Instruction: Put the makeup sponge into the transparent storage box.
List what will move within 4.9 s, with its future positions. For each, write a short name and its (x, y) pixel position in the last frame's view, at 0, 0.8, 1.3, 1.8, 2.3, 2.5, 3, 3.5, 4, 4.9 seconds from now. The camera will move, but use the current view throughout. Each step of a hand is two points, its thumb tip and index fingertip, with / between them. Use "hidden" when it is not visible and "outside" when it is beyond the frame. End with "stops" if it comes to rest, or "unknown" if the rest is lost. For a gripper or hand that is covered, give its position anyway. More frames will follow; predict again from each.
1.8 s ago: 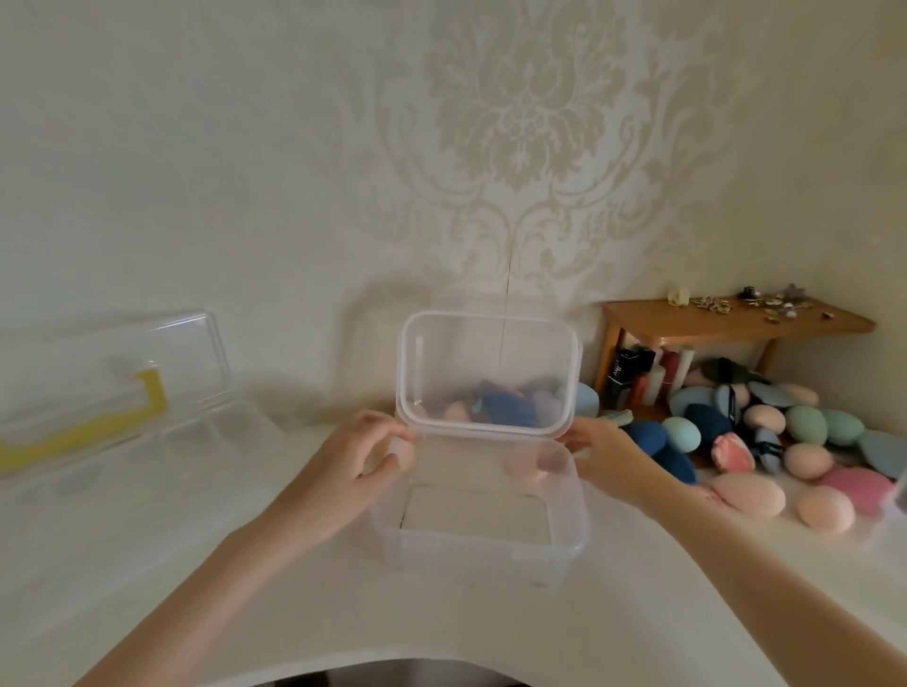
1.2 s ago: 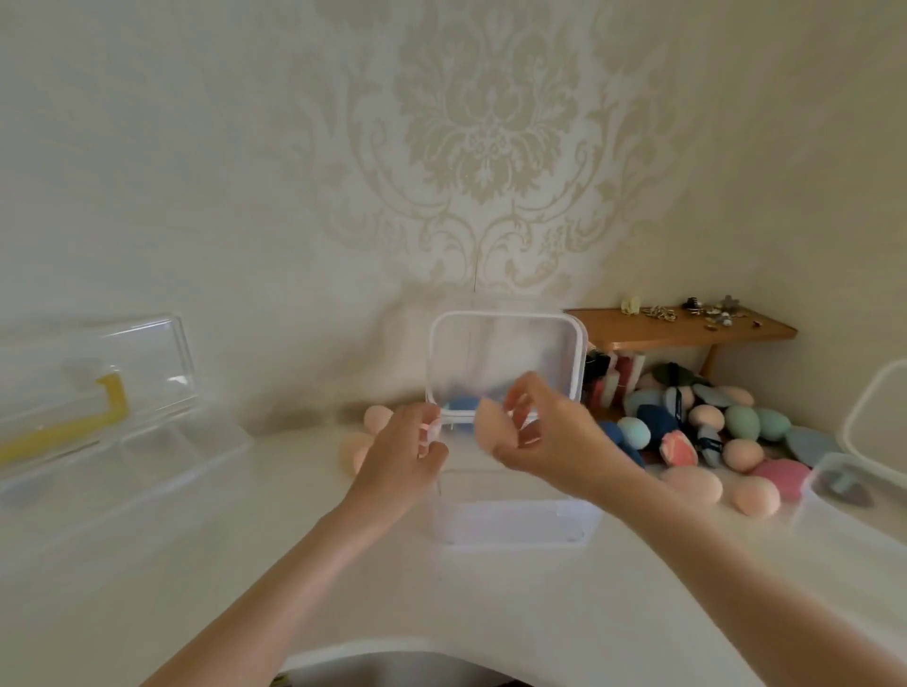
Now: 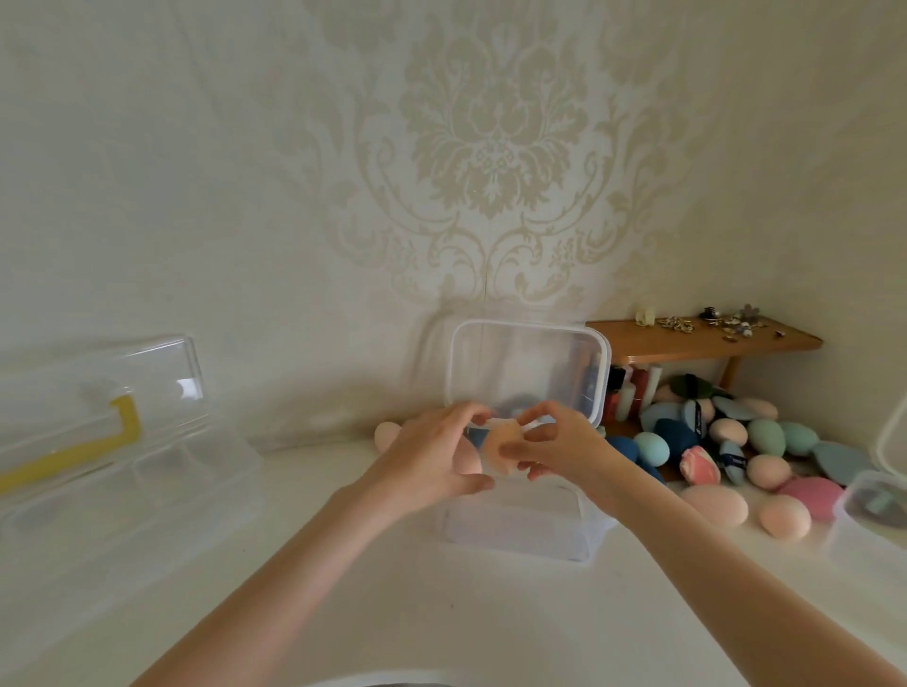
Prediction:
peach-orange makeup sponge: (500, 446) (515, 479) (514, 479) (531, 487) (517, 482) (515, 480) (513, 464) (504, 485) (511, 488) (503, 487)
pale pink makeup sponge: (465, 456) (486, 485) (482, 478) (482, 478) hidden hidden hidden hidden hidden hidden
pale pink makeup sponge: (387, 436) (387, 436) (394, 443) (493, 443) (509, 457) (509, 453) (555, 444) (529, 474) (536, 479) (527, 482)
dark blue makeup sponge: (621, 449) (621, 449) (621, 449) (621, 449) (621, 449) (621, 449) (621, 449) (621, 449) (621, 449) (563, 460)
left hand: (494, 475)/(494, 414) (488, 470)/(497, 467) (399, 458)/(397, 428) (509, 444)/(487, 432) (516, 456)/(500, 433) (518, 461)/(507, 431) (511, 473)/(522, 450) (492, 483)/(503, 470) (508, 480)/(533, 458) (498, 469)/(537, 471)
right hand: (497, 451)/(511, 429) (510, 468)/(521, 457) (507, 469)/(520, 458) (535, 479)/(517, 452) (523, 456)/(531, 462) (537, 444)/(519, 443) (556, 452)/(547, 411) (525, 477)/(528, 457) (639, 421)/(626, 412) (561, 466)/(535, 437)

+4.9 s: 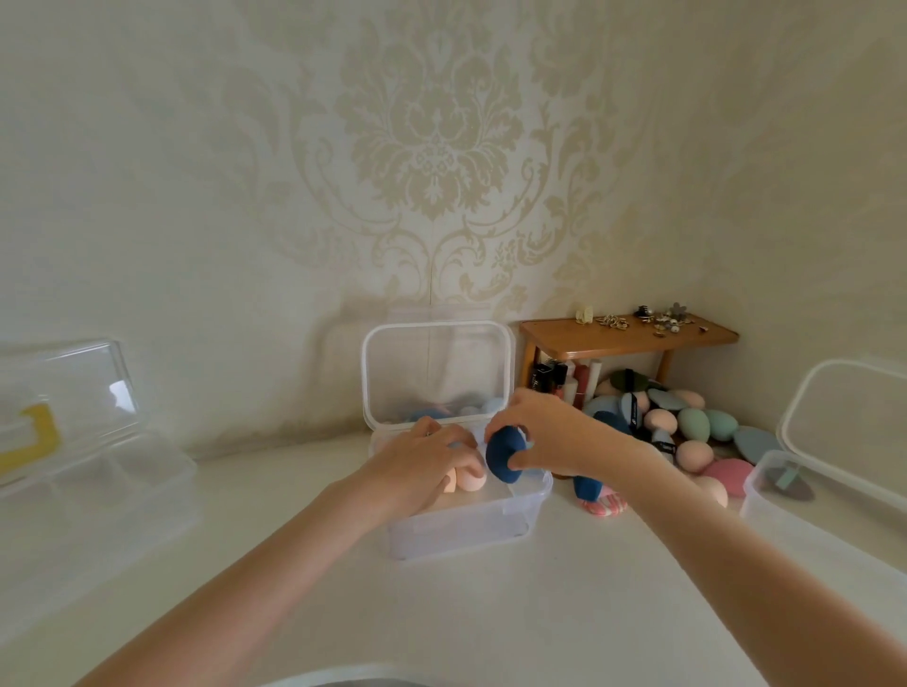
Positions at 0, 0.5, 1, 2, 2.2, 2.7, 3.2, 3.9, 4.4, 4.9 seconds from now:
small clear storage box with hinged lid: (456, 475) (456, 475) (456, 475) (456, 475) (456, 475) (414, 473) (368, 468) stops
peach-orange makeup sponge: (448, 482) (449, 485) (452, 487) (413, 465) (413, 465) (401, 469) (383, 484) (315, 487) (294, 491) (358, 481)
pale pink makeup sponge: hidden hidden hidden (382, 462) (381, 457) (371, 479) (354, 504) (278, 514) (253, 521) (325, 510)
pale pink makeup sponge: (471, 476) (470, 477) (471, 477) hidden hidden hidden hidden (335, 465) stops
dark blue makeup sponge: (506, 453) (491, 464) (499, 458) hidden hidden hidden hidden (413, 448) stops
pale pink makeup sponge: (644, 488) (644, 488) (644, 488) (438, 482) (416, 497) (394, 506) hidden hidden hidden hidden
pale pink makeup sponge: hidden hidden hidden hidden hidden hidden hidden hidden (426, 403) (475, 401)
left hand: (444, 465)/(482, 465) (443, 471)/(496, 455) (452, 475)/(503, 452) (372, 434)/(377, 424) (390, 450)/(387, 430) (395, 500)/(402, 430) (362, 504)/(384, 442) (283, 510)/(321, 463) (263, 512)/(300, 469) (334, 497)/(364, 458)
right hand: (503, 459)/(480, 432) (504, 444)/(478, 420) (636, 450)/(629, 438) (432, 472)/(412, 449) (412, 478)/(394, 462) (377, 505)/(398, 462) (396, 475)/(370, 465) (466, 413)/(431, 417) (390, 427)/(380, 417) (484, 401)/(487, 381)

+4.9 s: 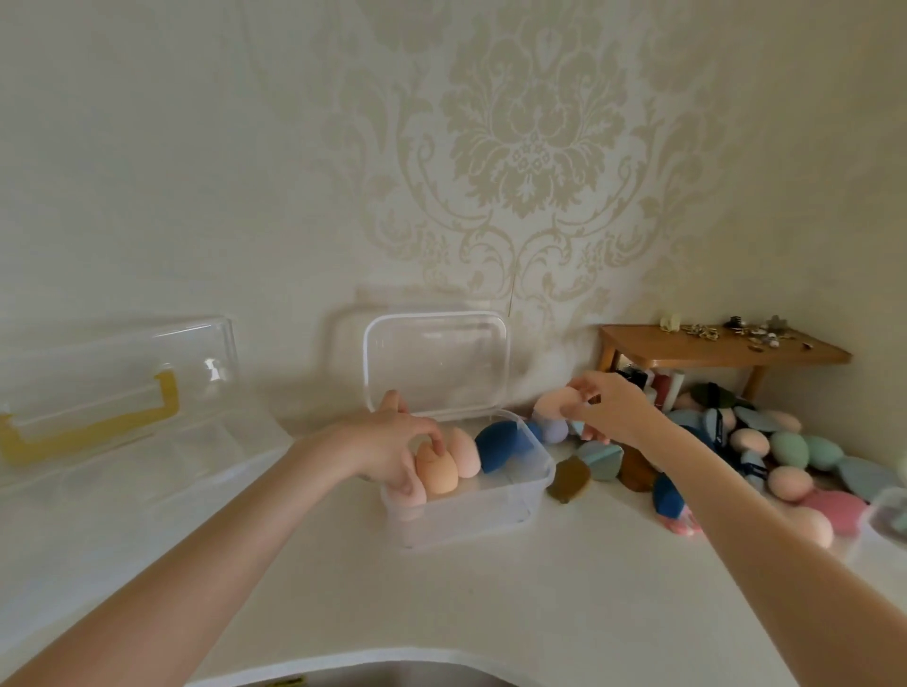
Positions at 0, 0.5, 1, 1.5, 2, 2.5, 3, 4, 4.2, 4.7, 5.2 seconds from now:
peach-orange makeup sponge: (437, 470) (441, 471) (445, 471) (449, 475) (455, 476) hidden hidden hidden hidden hidden hidden
pale pink makeup sponge: (407, 494) (410, 496) (426, 496) stops
pale pink makeup sponge: (557, 402) (441, 477) (453, 506) (485, 488) stops
lavender makeup sponge: (551, 426) (551, 426) (551, 426) (546, 422) (491, 460) (482, 461) (491, 466) (499, 465) (497, 463) (516, 464) (521, 467)
pale green makeup sponge: hidden (569, 417) (569, 417) (569, 417) (569, 417) (569, 417) (554, 430) (526, 454) (523, 453) (549, 460) (557, 468)
mint blue makeup sponge: (667, 454) (667, 454) (667, 454) (667, 454) (667, 454) (667, 454) (667, 454) (667, 454) (667, 454) (667, 454) (627, 437)
left hand: (413, 483)/(441, 449) (415, 482)/(446, 450) (450, 490)/(450, 449) (444, 480)/(446, 455) (447, 478)/(447, 448) (472, 473)/(496, 439) (475, 470)/(500, 446) (485, 464)/(504, 439) (484, 463)/(503, 444) (501, 468)/(522, 449) (505, 469)/(520, 449)
right hand: (562, 403)/(564, 384) (446, 487)/(450, 472) (448, 491)/(477, 493) (545, 432)/(545, 427) (498, 472)/(506, 457) (491, 469)/(505, 487) (565, 427)/(546, 409) (525, 445)/(536, 434) (522, 449)/(508, 433) (553, 453)/(537, 435) (548, 479)/(560, 455)

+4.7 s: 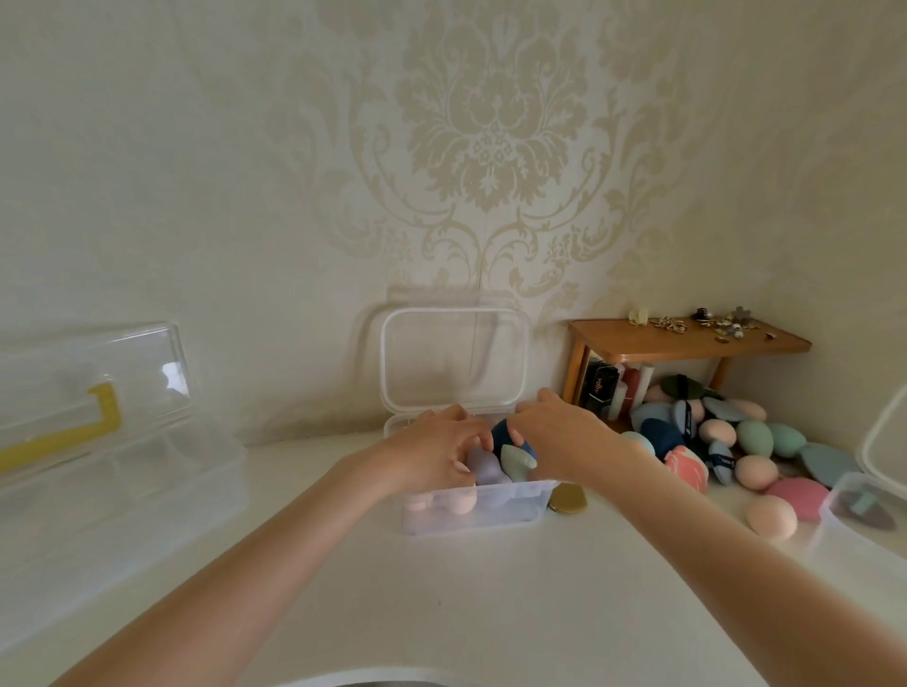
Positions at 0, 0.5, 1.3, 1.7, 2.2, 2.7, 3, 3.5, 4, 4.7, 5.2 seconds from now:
pale pink makeup sponge: (417, 500) (417, 500) (417, 500) (417, 500) hidden hidden hidden hidden (449, 497) hidden hidden
lavender makeup sponge: (483, 467) (489, 471) (491, 471) (545, 505) stops
pale green makeup sponge: (517, 462) (523, 469) (572, 503) stops
mint blue makeup sponge: (639, 445) (596, 431) (516, 405) (447, 459) (422, 479) (414, 495) (458, 520) stops
dark blue makeup sponge: (660, 436) (660, 436) (660, 436) (660, 436) (660, 436) (660, 436) (660, 436) hidden hidden (501, 481) (491, 498)
left hand: (470, 471)/(492, 450) (474, 472)/(490, 450) (474, 475)/(487, 440) (446, 474)/(436, 433) (409, 449)/(410, 457) (405, 446)/(402, 459) (423, 449)/(411, 464) (490, 500)/(495, 467) (496, 499)/(501, 469) (486, 490)/(466, 487) (471, 488)/(465, 494)
right hand: (522, 453)/(506, 436) (517, 480)/(530, 455) (514, 412)/(498, 388) (450, 454)/(423, 456) (417, 473)/(415, 460) (412, 474)/(418, 467) (406, 471)/(424, 475) (514, 452)/(504, 463) (656, 404)/(648, 405) (488, 467)/(463, 463) (491, 498)/(485, 487)

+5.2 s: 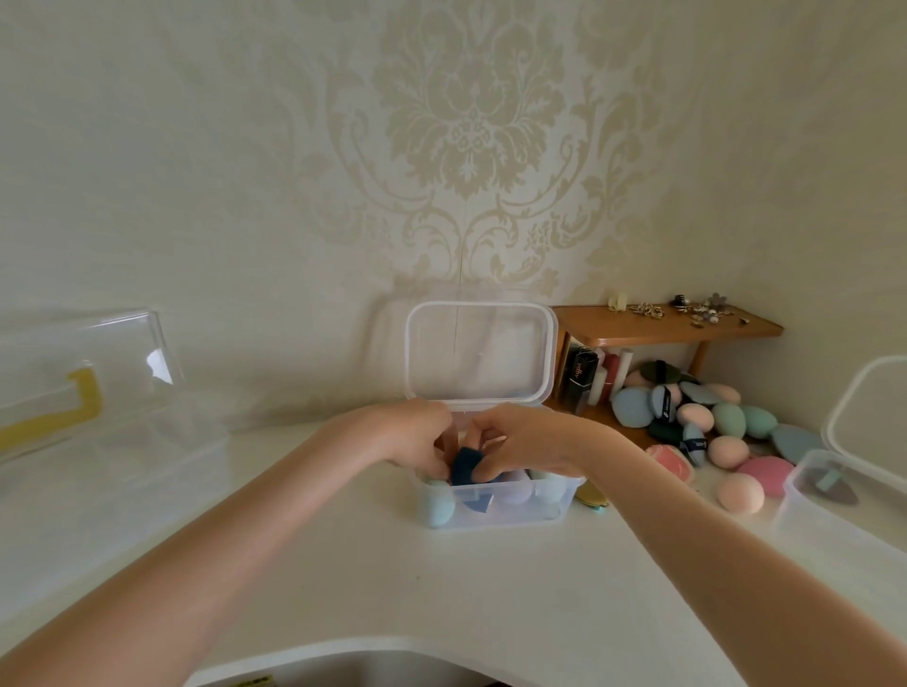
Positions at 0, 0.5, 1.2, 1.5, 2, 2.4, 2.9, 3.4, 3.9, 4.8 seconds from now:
lavender makeup sponge: (514, 487) (514, 487) (514, 487) (514, 487) (528, 461) (531, 462) (522, 457) (515, 453) stops
pale green makeup sponge: (548, 484) (548, 484) (548, 484) (548, 484) (548, 484) (548, 484) (548, 484) (546, 481) (542, 477) (539, 456)
pale pink makeup sponge: (694, 416) (694, 416) (694, 414) (694, 414) (694, 412) (569, 411) (521, 451) (517, 491) stops
left hand: (451, 468)/(446, 474) (448, 468)/(437, 466) (476, 427)/(491, 437) (532, 432)/(550, 438) (537, 431)/(550, 443) (519, 466)/(536, 451) (508, 434)/(503, 427) (489, 451)/(498, 453) (496, 454)/(517, 452) (516, 480)/(529, 457)
right hand: (471, 477)/(464, 466) (472, 487)/(461, 463) (582, 408)/(577, 411) (675, 433)/(664, 414) (692, 422)/(691, 399) (553, 388)/(540, 403) (511, 442)/(492, 434) (492, 460)/(505, 459) (540, 468)/(525, 457) (567, 400)/(583, 409)

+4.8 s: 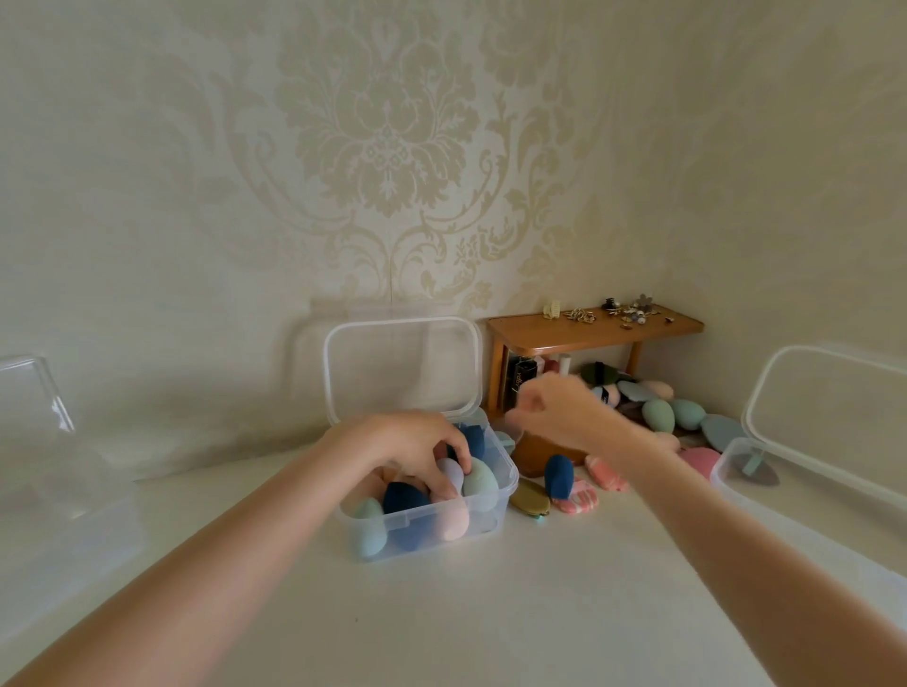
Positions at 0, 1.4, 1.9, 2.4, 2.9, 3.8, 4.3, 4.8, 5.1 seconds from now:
small clear storage box with hinged lid: (419, 470) (419, 470) (419, 470) (419, 470) (419, 470) (408, 464) (381, 506) (255, 476) (244, 474)
hot pink makeup sponge: (700, 462) (487, 493) (466, 478) (479, 500) (477, 513) (446, 538) stops
left hand: (457, 500)/(471, 474) (458, 503)/(469, 483) (451, 499)/(456, 478) (458, 502)/(471, 471) (453, 496)/(446, 500) (317, 358)/(330, 309) (387, 480)/(384, 467) (228, 516)/(213, 487) (219, 509)/(203, 485)
right hand: (505, 412)/(523, 420) (476, 482)/(463, 470) (465, 461)/(457, 437) (485, 487)/(473, 472) (467, 489)/(464, 477) (426, 363)/(430, 297) (413, 500)/(400, 455) (305, 490)/(304, 459) (293, 481)/(290, 443)

